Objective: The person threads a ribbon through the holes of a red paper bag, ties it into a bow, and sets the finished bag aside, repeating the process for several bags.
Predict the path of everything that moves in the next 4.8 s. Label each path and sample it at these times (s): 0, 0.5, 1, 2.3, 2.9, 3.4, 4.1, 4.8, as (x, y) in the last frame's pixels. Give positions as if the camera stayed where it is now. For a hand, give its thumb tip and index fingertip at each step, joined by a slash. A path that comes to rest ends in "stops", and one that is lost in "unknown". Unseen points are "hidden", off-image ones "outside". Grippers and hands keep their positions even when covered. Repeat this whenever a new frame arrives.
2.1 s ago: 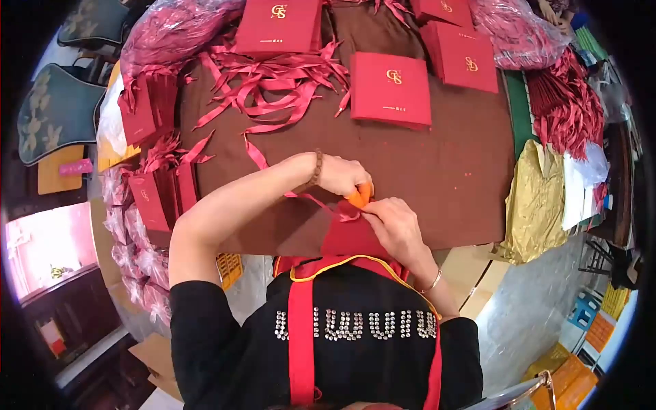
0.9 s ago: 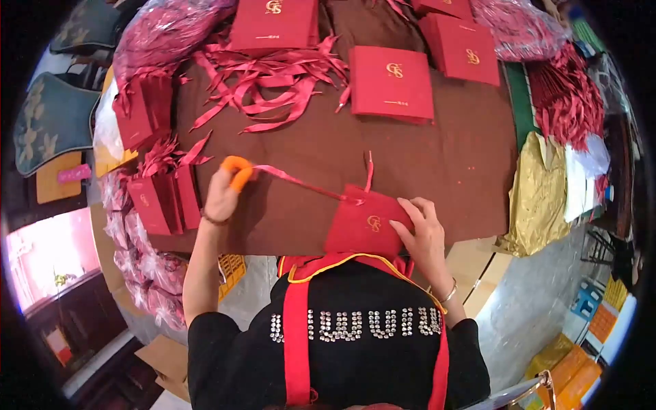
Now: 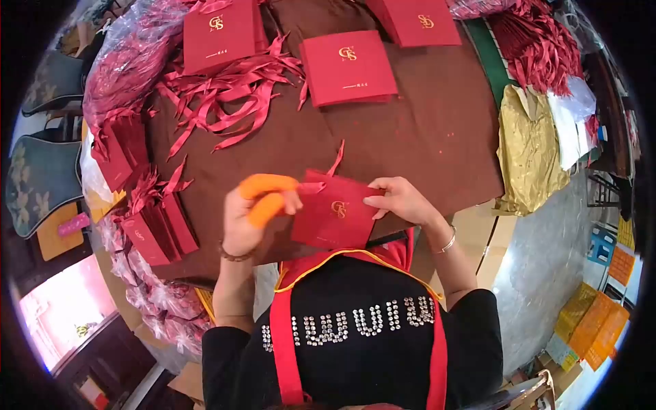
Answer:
red paper bag with gold logo: (334, 212) (340, 214) (334, 213) (324, 235) (325, 238) (320, 237) (328, 221) (339, 209)
red satin ribbon: (308, 189) (296, 202) (301, 207) (327, 247) (324, 252) (324, 256) (315, 188) (298, 157)
left hand: (247, 199)/(260, 186) (341, 213)/(341, 204) (343, 211)/(342, 208) (348, 206)/(355, 193) (346, 200)/(359, 184) (340, 172)/(353, 156) (311, 186)/(320, 158) (274, 172)/(270, 162)
right hand: (370, 202)/(368, 197) (360, 208)/(360, 203) (360, 212)/(360, 206) (348, 225)/(355, 215) (353, 226)/(355, 217) (344, 230)/(347, 218) (338, 222)/(338, 198) (335, 183)/(330, 171)

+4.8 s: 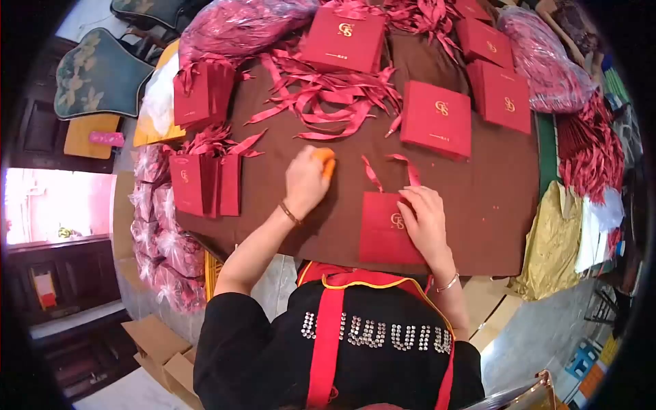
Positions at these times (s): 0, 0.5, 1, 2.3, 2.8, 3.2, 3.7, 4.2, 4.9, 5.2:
red paper bag with gold logo: (393, 228) (387, 228) (389, 238) (393, 246) (390, 248) (358, 271) (389, 251) (379, 249) (373, 250) (370, 250)
red satin ribbon: (333, 135) (306, 131) (333, 147) (352, 182) (353, 189) (317, 208) (399, 193) (379, 180) (392, 187) (383, 184)
left hand: (345, 175)/(345, 165) (283, 141)/(283, 132) (257, 189)/(262, 159) (373, 224)/(377, 218) (381, 220)/(379, 214) (386, 230)/(386, 223) (389, 223)/(391, 215) (374, 203)/(377, 201) (373, 224)/(382, 222) (369, 223)/(376, 221)
right hand: (397, 205)/(398, 192) (387, 210)/(394, 193) (394, 219)/(398, 211) (396, 227)/(400, 212) (396, 229)/(400, 214) (396, 228)/(398, 216) (397, 228)/(398, 217) (387, 226)/(388, 217) (379, 234)/(378, 230) (377, 238)/(377, 231)

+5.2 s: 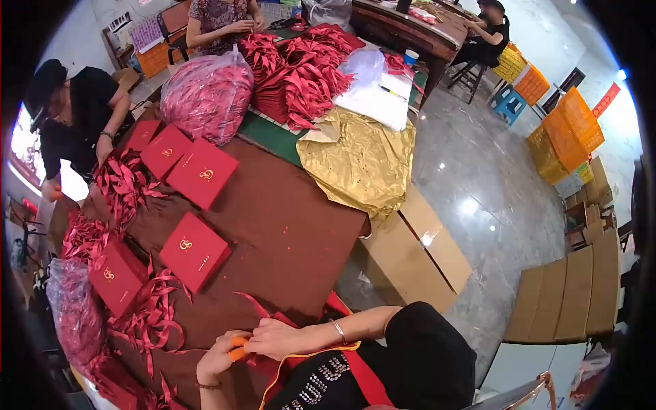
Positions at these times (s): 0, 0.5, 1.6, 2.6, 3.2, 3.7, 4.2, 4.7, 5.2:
red paper bag with gold logo: (269, 361) (266, 360) (267, 350) stops
red satin ribbon: (197, 351) (196, 349) (220, 352) (209, 365) (213, 350) (225, 359) (229, 362) (231, 361) (235, 362)
left hand: (248, 351)/(250, 345) (248, 349)/(250, 346) (207, 330)/(205, 322) (173, 404)/(169, 381) (232, 355)/(235, 330) (252, 354)/(246, 345) (263, 349)/(260, 342) (264, 341)/(260, 334) (267, 340)/(264, 335)
right hand: (261, 352)/(254, 351) (257, 352)/(253, 348) (253, 339)/(247, 330) (280, 321)/(273, 313) (268, 324)/(268, 318) (268, 325)/(267, 317) (271, 328)/(267, 319) (272, 329)/(269, 321) (274, 330)/(271, 323)

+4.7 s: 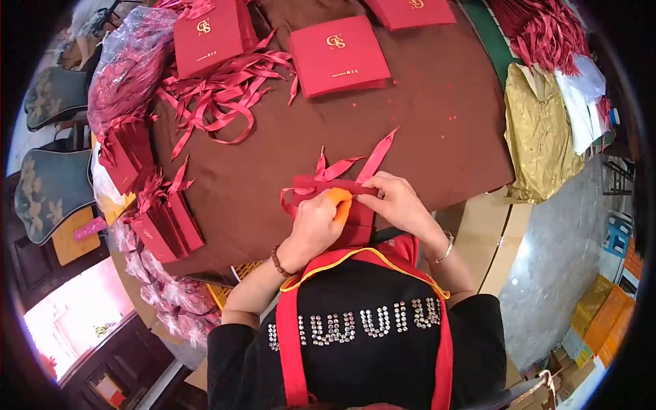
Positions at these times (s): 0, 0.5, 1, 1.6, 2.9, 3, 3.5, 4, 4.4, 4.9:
red paper bag with gold logo: (340, 213) (342, 218) (343, 227) (327, 231) (322, 228) (321, 229) (315, 231) (313, 219) (299, 206) (138, 232)
red satin ribbon: (341, 166) (341, 166) (341, 166) (341, 166) (341, 166) (341, 166) (341, 184) (304, 177) (313, 151) (139, 196)
red satin ribbon: (287, 199) (291, 204) (276, 207) (297, 236) (308, 240) (310, 240) (306, 244) (319, 196) (320, 168) (120, 194)
left hand: (344, 205)/(346, 195) (347, 206)/(349, 199) (349, 204)/(351, 184) (335, 191)/(341, 192) (337, 169)/(335, 169) (332, 164)/(333, 164) (335, 174)/(335, 173) (319, 127)/(321, 121) (291, 190)/(286, 152) (148, 222)/(127, 198)
right hand: (363, 199)/(365, 188) (365, 203)/(366, 193) (366, 205)/(363, 194) (351, 209)/(356, 196) (349, 213)/(350, 206) (348, 212)/(349, 205) (340, 221)/(341, 202) (336, 229)/(338, 193) (340, 198)/(356, 157) (350, 179)/(346, 163)

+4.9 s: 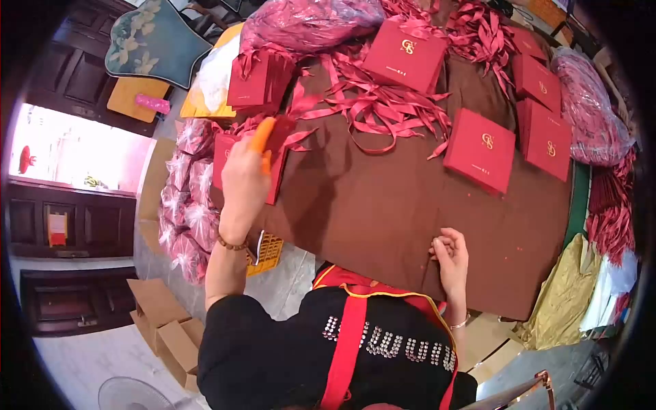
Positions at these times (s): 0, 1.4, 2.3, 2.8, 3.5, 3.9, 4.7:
red paper bag with gold logo: (269, 154) (234, 154) stops
red satin ribbon: (295, 128) (267, 121) (267, 121) hidden hidden hidden hidden
red satin ribbon: (292, 113) (239, 118) (239, 118) hidden hidden hidden hidden
red paper bag with gold logo: (481, 150) (483, 149) (418, 232) (423, 241) (404, 248) (409, 255) (408, 262)
red satin ribbon: (371, 152) (371, 152) (362, 140) (344, 206) (351, 181) (358, 214) (367, 216)
left hand: (267, 151)/(271, 117) (399, 148)/(401, 135) (349, 125)/(340, 107) (312, 193)/(325, 179) (350, 187)/(349, 182) (400, 239)/(401, 231) (403, 236)/(405, 231)
right hand: (435, 241)/(440, 228) (490, 170)/(516, 159) (433, 255)/(462, 231) (437, 226)/(450, 208) (414, 237)/(426, 224) (420, 240)/(427, 234) (424, 240)/(419, 234)

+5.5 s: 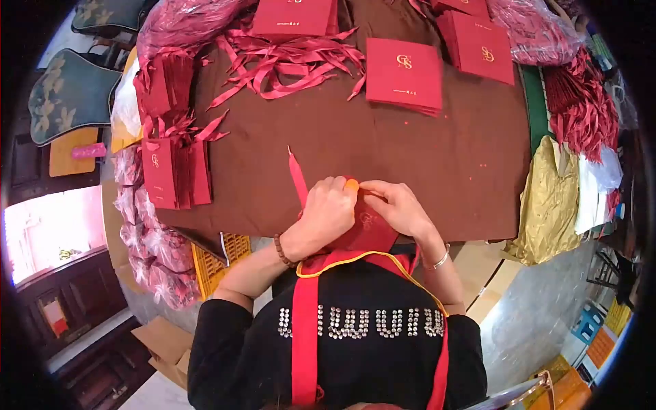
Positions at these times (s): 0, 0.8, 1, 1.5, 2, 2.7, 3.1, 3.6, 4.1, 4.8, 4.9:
red paper bag with gold logo: (361, 223) (371, 229) (371, 226) (365, 230) (357, 223) (368, 225) (353, 228) (344, 225) (354, 218) (322, 247) (344, 235)
red satin ribbon: (300, 187) (315, 186) (317, 181) (323, 214) (324, 206) (334, 204) (316, 215) (318, 221) (318, 210) (276, 255) (293, 240)
left hand: (349, 202)/(349, 195) (359, 193)/(367, 182) (357, 197)/(366, 185) (346, 201)/(345, 181) (347, 190)/(352, 186) (342, 199)/(348, 198) (339, 201)/(342, 200) (356, 169)/(354, 173) (291, 145)/(297, 137) (246, 212)/(255, 186) (255, 228)/(251, 224)
right hand: (370, 198)/(364, 186) (371, 200)/(363, 188) (370, 198)/(362, 186) (364, 208)/(358, 193) (351, 212)/(355, 209) (346, 214)/(353, 214) (342, 213)/(347, 209) (333, 216)/(334, 210) (375, 210)/(386, 183) (387, 219)/(401, 206) (386, 220)/(399, 205)

